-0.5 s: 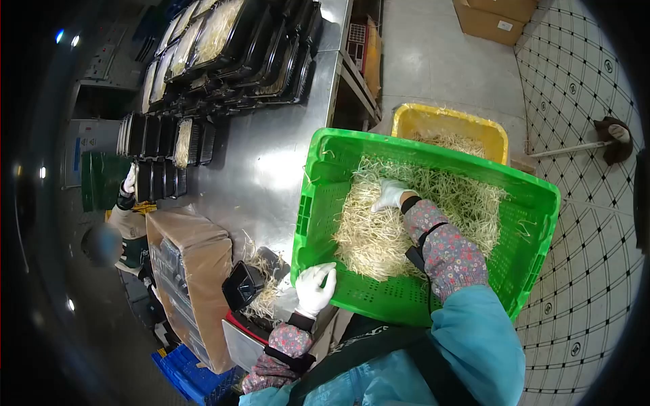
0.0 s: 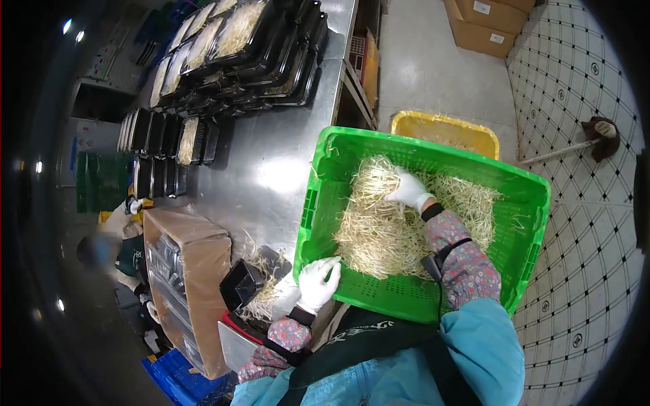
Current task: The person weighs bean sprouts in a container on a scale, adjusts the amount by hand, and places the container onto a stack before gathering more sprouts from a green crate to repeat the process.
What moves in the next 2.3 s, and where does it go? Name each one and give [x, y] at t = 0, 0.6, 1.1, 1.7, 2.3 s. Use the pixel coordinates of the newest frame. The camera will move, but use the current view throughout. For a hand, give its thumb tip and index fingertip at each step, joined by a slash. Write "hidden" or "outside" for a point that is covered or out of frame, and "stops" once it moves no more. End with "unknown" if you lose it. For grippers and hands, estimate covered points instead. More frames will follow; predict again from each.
bunch of pale bean sprouts: [377, 211] [381, 237] [383, 237] [388, 230] [385, 231]
left hand: [337, 266]/[338, 260] [361, 250]/[356, 209] [369, 253]/[379, 207] [373, 260]/[392, 223] [360, 250]/[359, 233]
right hand: [386, 198]/[395, 167] [404, 249]/[402, 197] [404, 242]/[403, 210] [401, 226]/[408, 205] [404, 215]/[412, 193]

